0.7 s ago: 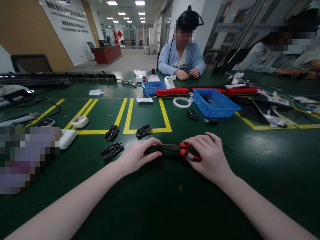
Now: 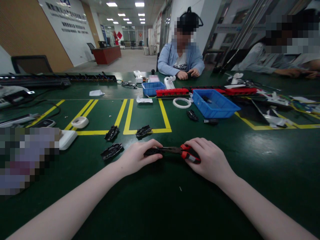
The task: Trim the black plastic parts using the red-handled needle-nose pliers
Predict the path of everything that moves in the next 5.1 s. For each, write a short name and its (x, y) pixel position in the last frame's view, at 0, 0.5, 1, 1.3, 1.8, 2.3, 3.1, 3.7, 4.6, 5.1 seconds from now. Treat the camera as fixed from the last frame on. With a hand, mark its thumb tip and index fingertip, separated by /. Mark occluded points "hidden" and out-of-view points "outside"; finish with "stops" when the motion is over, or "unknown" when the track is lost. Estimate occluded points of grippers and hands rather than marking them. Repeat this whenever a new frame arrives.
red-handled needle-nose pliers: (183, 151) (182, 152) (182, 152) (182, 152) (183, 152) (182, 153) (179, 158) (183, 151) (182, 153) (179, 159)
left hand: (161, 155)/(163, 149) (161, 155)/(163, 147) (160, 155)/(162, 146) (160, 155)/(161, 146) (159, 153)/(164, 146) (159, 152)/(164, 131) (162, 163)/(163, 132) (164, 161)/(159, 138) (164, 168)/(162, 143) (164, 172)/(161, 145)
right hand: (187, 155)/(185, 146) (180, 158)/(183, 148) (182, 157)/(181, 149) (185, 158)/(182, 150) (185, 157)/(182, 149) (185, 158)/(182, 150) (184, 162)/(180, 152) (184, 156)/(182, 146) (179, 159)/(180, 148) (176, 167)/(177, 150)

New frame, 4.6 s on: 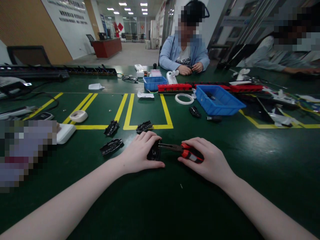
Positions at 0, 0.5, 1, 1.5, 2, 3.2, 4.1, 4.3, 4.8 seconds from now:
red-handled needle-nose pliers: (184, 150) (181, 156) (180, 158) (181, 158) (182, 158) (181, 158) (181, 159) (181, 159) (184, 154)
left hand: (165, 165)/(164, 139) (165, 168)/(163, 142) (165, 166)/(161, 144) (165, 165)/(164, 141) (165, 165)/(162, 148) (166, 165)/(163, 146) (166, 167)/(164, 148) (166, 166)/(164, 146) (164, 160)/(164, 131)
right hand: (181, 157)/(182, 145) (178, 164)/(179, 147) (177, 166)/(179, 151) (180, 163)/(180, 151) (185, 160)/(181, 151) (185, 162)/(180, 153) (184, 162)/(179, 153) (184, 163)/(180, 153) (188, 158)/(184, 149)

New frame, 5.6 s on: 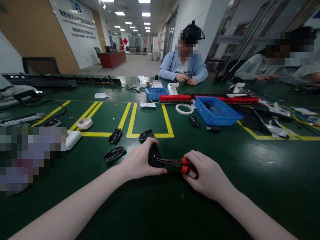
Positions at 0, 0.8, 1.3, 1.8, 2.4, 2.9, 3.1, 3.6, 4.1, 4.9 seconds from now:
red-handled needle-nose pliers: (184, 165) (185, 163) (185, 163) (185, 163) (186, 160) (181, 162) (181, 161) (187, 163) (199, 166) (199, 163)
black plastic part: (154, 156) (153, 153) (153, 154) (153, 153) (158, 147) (156, 156) (158, 156) (165, 157) (166, 158) (165, 161)
left hand: (164, 168)/(158, 144) (163, 164)/(158, 146) (163, 163)/(158, 146) (163, 162)/(161, 141) (163, 160)/(161, 132) (165, 168)/(165, 142) (165, 169)/(166, 144) (173, 168)/(172, 146) (175, 170)/(172, 147) (175, 177)/(175, 148)
right hand: (186, 171)/(183, 162) (188, 168)/(185, 159) (188, 169)/(184, 160) (188, 168)/(184, 159) (187, 166)/(184, 158) (185, 169)/(181, 158) (183, 168)/(180, 156) (186, 171)/(183, 157) (205, 173)/(196, 162) (202, 170)/(197, 160)

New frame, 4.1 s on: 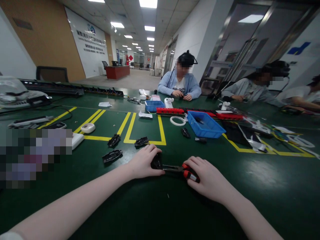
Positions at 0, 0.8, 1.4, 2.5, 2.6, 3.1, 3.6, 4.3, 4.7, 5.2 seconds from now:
red-handled needle-nose pliers: (185, 171) (185, 168) (179, 174) (182, 179) stops
black plastic part: (157, 162) (156, 164) (156, 165) (157, 171) (156, 172) (157, 173) (157, 174) stops
left hand: (164, 173)/(163, 153) (163, 179)/(165, 154) (164, 176)/(164, 155) (166, 184)/(168, 162) (166, 185)/(168, 163) (165, 187)/(170, 162) (165, 189)/(170, 163) (164, 186)/(171, 162) (164, 185)/(172, 161) (165, 189)/(168, 168)
right hand: (189, 177)/(183, 167) (188, 175)/(183, 166) (176, 179)/(179, 170) (177, 181)/(183, 178) (177, 181)/(183, 177) (177, 183)/(182, 179) (177, 183)/(182, 179) (178, 185)/(184, 182) stops

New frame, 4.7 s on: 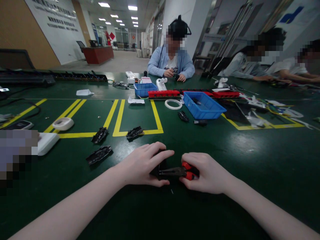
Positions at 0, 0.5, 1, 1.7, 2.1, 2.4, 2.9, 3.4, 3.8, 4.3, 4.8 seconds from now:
left hand: (167, 180)/(174, 152) (169, 186)/(168, 160) (168, 187)/(170, 158) (167, 186)/(170, 158) (167, 186)/(170, 157) (167, 185)/(170, 157) (167, 185)/(170, 157) (169, 183)/(170, 156) (168, 184)/(169, 157) (168, 183)/(173, 160) (170, 189)/(176, 165)
right hand: (182, 178)/(189, 173) (183, 178)/(190, 173) (183, 177)/(188, 172) (182, 178)/(187, 172) (182, 177)/(188, 172) (183, 178)/(188, 173) (182, 178)/(188, 173) (182, 176)/(188, 172) (181, 173)/(179, 162) (193, 166)/(186, 144) (202, 190)/(193, 156)

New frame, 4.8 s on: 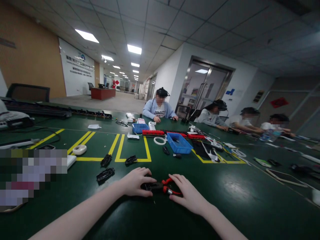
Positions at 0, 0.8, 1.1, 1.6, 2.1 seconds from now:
red-handled needle-nose pliers: (165, 186) (163, 176) (160, 176) (162, 179) (162, 183)
right hand: (172, 198)/(168, 176) (171, 182)/(169, 163) (167, 180)/(172, 153) (170, 190)/(170, 163) (172, 192)/(169, 170)

